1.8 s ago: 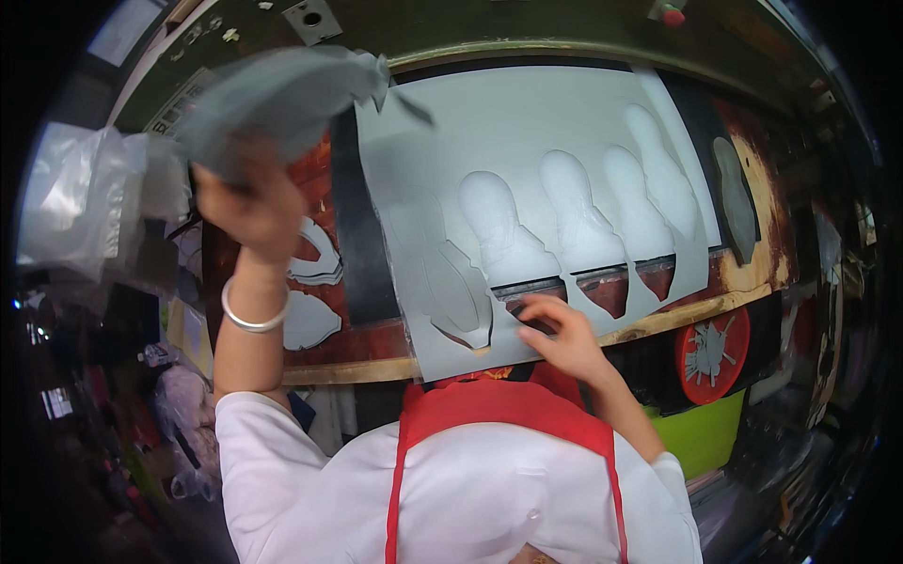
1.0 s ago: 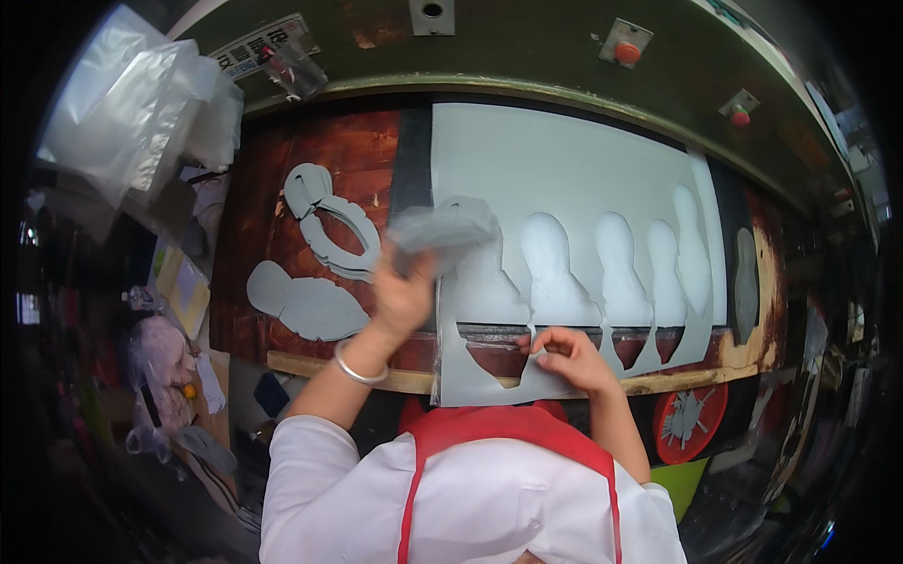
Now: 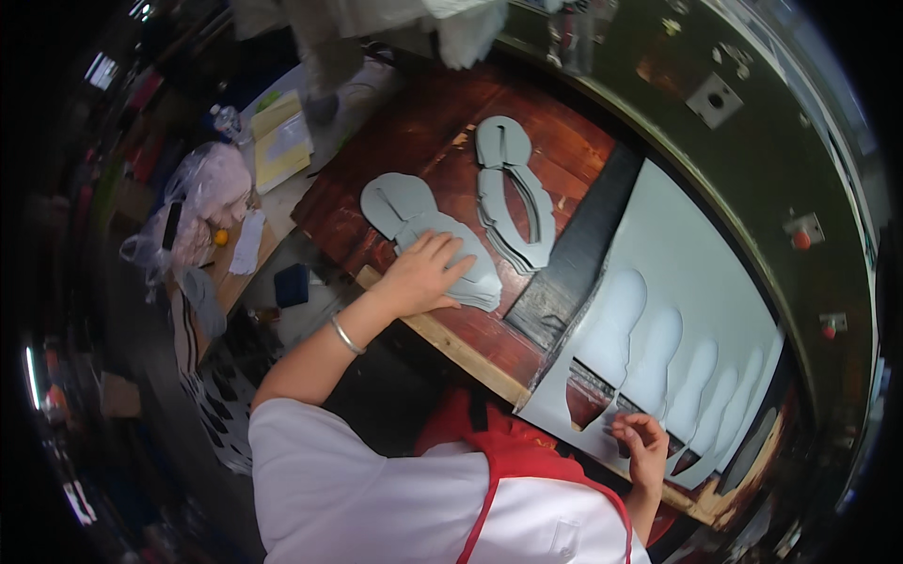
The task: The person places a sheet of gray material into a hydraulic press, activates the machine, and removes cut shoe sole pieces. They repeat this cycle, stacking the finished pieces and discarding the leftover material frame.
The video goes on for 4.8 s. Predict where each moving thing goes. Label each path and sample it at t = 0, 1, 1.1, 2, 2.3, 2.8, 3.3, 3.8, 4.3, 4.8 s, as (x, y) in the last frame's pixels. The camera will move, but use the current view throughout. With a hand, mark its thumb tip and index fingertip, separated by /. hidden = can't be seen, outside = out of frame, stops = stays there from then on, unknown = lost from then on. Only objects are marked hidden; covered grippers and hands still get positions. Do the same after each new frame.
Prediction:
bunch of gray cut sole pieces: (430, 243) (579, 301) (620, 332) (752, 400) (786, 358) (845, 380) (839, 315) (825, 394) (822, 430) (658, 265)
bunch of gray oval offcuts: hidden hidden hidden (701, 348) (731, 424) (672, 509) outside (627, 526) stops
single gray oval offcut: hidden hidden hidden (612, 444) (654, 451) (694, 457) (694, 457) (696, 453) (720, 529) hidden
left hand: (453, 306)/(472, 262) (555, 295)/(551, 256) (620, 359)/(615, 299) (771, 397)/(769, 373) (820, 320)/(808, 327) unknown
right hand: (625, 429)/(626, 421) (588, 355)/(631, 296) (639, 349)/(647, 319) (782, 425)/(768, 420) (750, 465)/(755, 457) (702, 543)/(705, 525) outside (659, 460)/(682, 453) (695, 525)/(698, 544) (600, 386)/(639, 338)

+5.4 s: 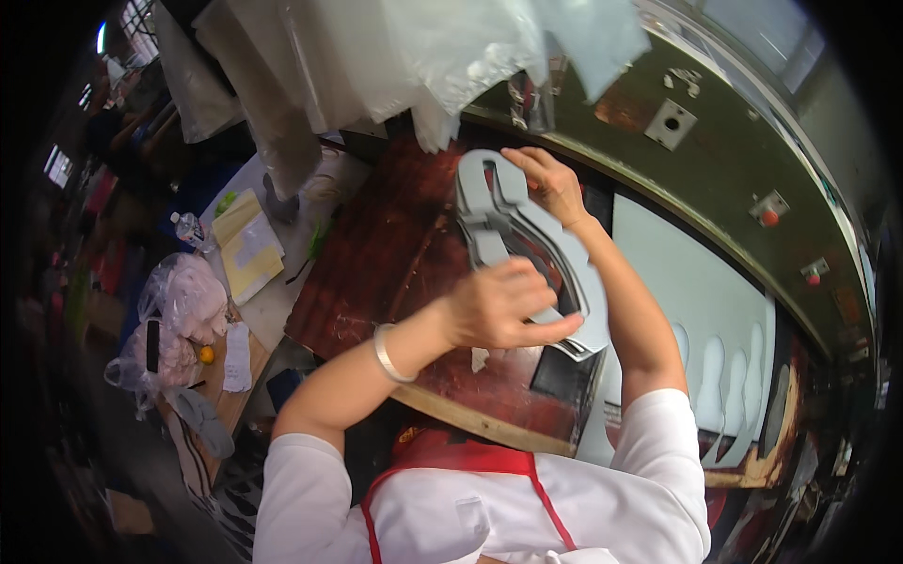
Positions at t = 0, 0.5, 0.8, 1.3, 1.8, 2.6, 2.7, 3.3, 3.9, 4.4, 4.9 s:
bunch of gray cut sole pieces: (529, 254) (518, 272) (538, 278) (541, 275) (446, 281) (430, 304) (433, 294) (399, 262) (243, 382) (219, 420) (221, 424)
stack of gray hollow sole pieces: (487, 247) (518, 279) (540, 288) (547, 285) (457, 291) (435, 306) (439, 296) (395, 263) (235, 384) (215, 418) (218, 423)
left hand: (545, 318)/(571, 321) (547, 252)/(541, 244) (563, 240)/(553, 239) (575, 244)/(563, 229) (450, 260)/(455, 246) (398, 303)/(398, 281) (401, 299)/(400, 278) (360, 309)/(345, 274) (228, 433)/(220, 410) (209, 444)/(213, 438) (219, 445)/(222, 445)
right hand: (526, 181)/(509, 157) (568, 273)/(573, 284) (557, 311)/(580, 305) (569, 307)/(589, 287) (544, 315)/(547, 272) (508, 308)/(522, 282) (526, 295)/(541, 273) (456, 246)/(475, 209) (212, 338)/(221, 318) (168, 395)/(176, 382) (176, 392)/(188, 375)

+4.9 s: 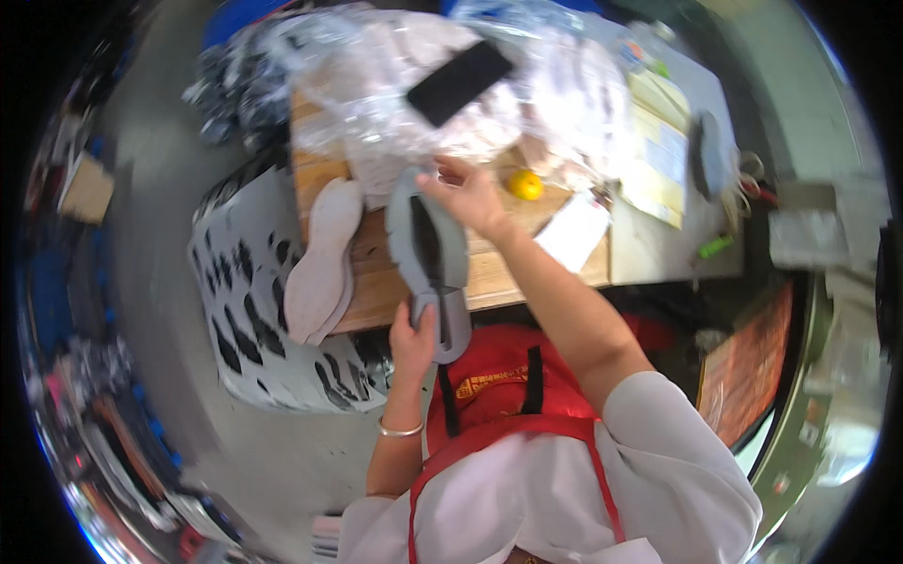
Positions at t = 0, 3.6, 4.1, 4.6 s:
bunch of gray cut sole pieces: (427, 261) (448, 276) stops
stack of gray hollow sole pieces: (430, 261) (448, 276) stops

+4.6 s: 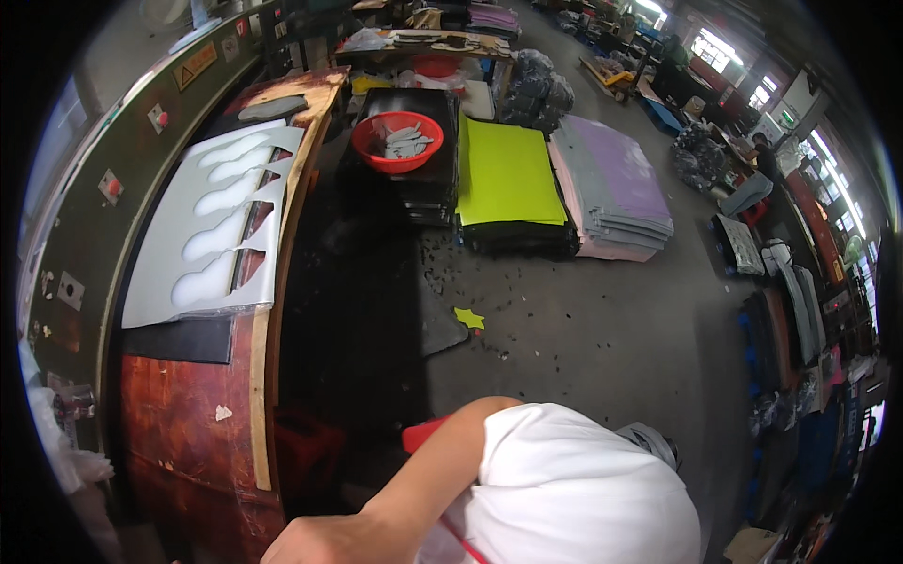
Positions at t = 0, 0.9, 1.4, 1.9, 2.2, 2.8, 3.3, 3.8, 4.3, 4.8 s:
gray material sheet: (205, 226) (205, 226) (205, 226) (215, 229) (213, 210) (215, 231) (201, 220) (193, 214) (184, 219) (157, 222)
sole-shaped cutting die: (272, 109) (272, 109) (272, 109) (272, 109) (272, 109) (272, 109) (233, 158) (188, 234) (169, 286) (153, 281)
red-brown wooden sliding press table: (205, 282) (205, 282) (205, 282) (205, 282) (205, 282) (205, 282) (205, 282) (205, 282) (205, 282) (271, 307)
left hand: outside (282, 325)/(264, 310) (223, 367)/(207, 371) (211, 358)/(208, 368) (202, 334)/(188, 345) (218, 333)/(218, 362) (212, 319)/(206, 334) (200, 308)/(190, 321) (193, 305)/(182, 318) (176, 309)/(177, 316)
right hand: outside (431, 296)/(423, 290) (311, 193)/(309, 187) (283, 158)/(290, 150) (288, 147)/(294, 145) (304, 121)/(297, 106) (276, 123)/(266, 111) (216, 213)/(198, 206) (198, 286)/(171, 264) (166, 119)/(181, 97)

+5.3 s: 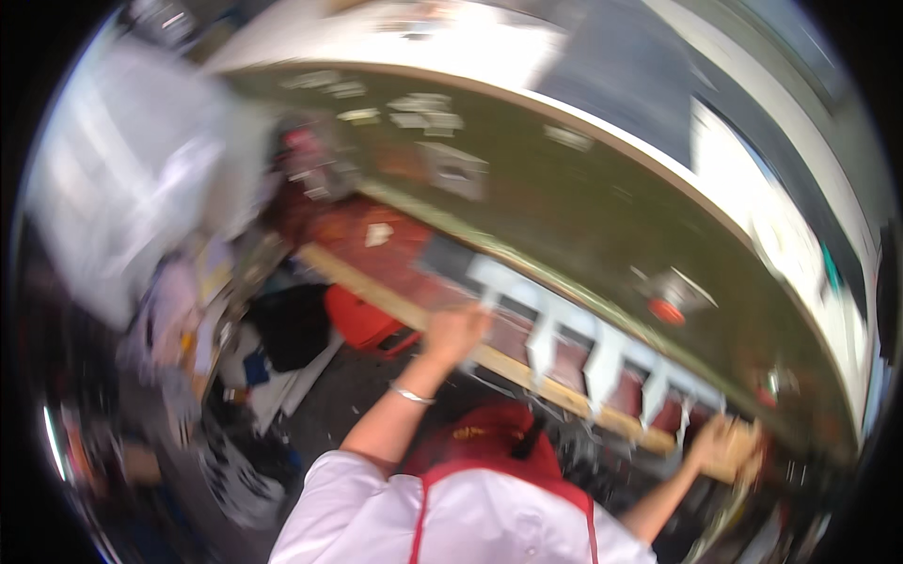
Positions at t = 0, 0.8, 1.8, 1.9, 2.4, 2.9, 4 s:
gray material sheet: (593, 338) (549, 379) (569, 366) (574, 355) (600, 314) (589, 328) (563, 385)
sole-shaped cutting die: (532, 288) (537, 280) (554, 314) (554, 314) (554, 314) (554, 314) (599, 362)
red-brown wooden sliding press table: (529, 338) (436, 323) (517, 357) (523, 353) (556, 334) (555, 340) (532, 389)
left hand: (489, 316)/(478, 318) (447, 382)/(436, 380) (418, 386)/(407, 389) (428, 365)/(416, 370) (462, 286)/(451, 294) (442, 310)/(436, 322) (402, 418)/(398, 415)
right hand: (732, 404)/(759, 421) (540, 362)/(577, 321) (588, 365)/(642, 342) (706, 353)/(728, 352) (726, 358)/(736, 364) (631, 397)/(625, 410) (568, 425)/(625, 394)

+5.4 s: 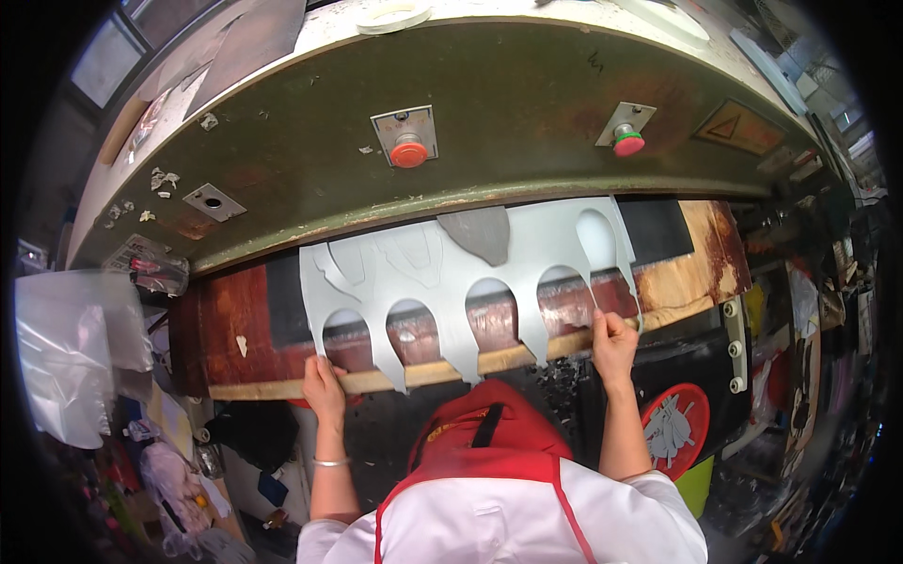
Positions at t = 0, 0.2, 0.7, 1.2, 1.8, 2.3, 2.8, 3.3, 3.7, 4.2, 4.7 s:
gray material sheet: (466, 261) (468, 295) (469, 354) (472, 343) (444, 271) (442, 243) (445, 287) (453, 323) (459, 324) (452, 278) (515, 233)
sole-shaped cutting die: (477, 231) (477, 231) (471, 365) (535, 291) (528, 238) (528, 238) (528, 238) (581, 275) (585, 254) hidden hidden
red-brown wooden sliding press table: (459, 296) (454, 317) (458, 361) (458, 361) (464, 275) (569, 251) (523, 286) (482, 330) (493, 327) (504, 264) (580, 240)
left hand: (320, 357)/(328, 363) (332, 392)/(341, 401) (340, 485)/(358, 486) (343, 463)/(350, 461) (304, 328)/(314, 337) (294, 301)/(292, 307) (300, 367)/(306, 363) (342, 438)/(336, 433) (338, 426)/(330, 422) (308, 304)/(301, 309) (304, 264)/(301, 255)
right hand: (597, 308)/(598, 323) (535, 312)/(567, 263) (503, 421)/(532, 348) (547, 357)/(571, 292) (608, 133)/(668, 131) (546, 239)/(553, 256) (559, 307)/(583, 283) (585, 350)/(614, 302) (593, 304)/(629, 265) (594, 131)/(660, 127) (585, 203)/(585, 219)

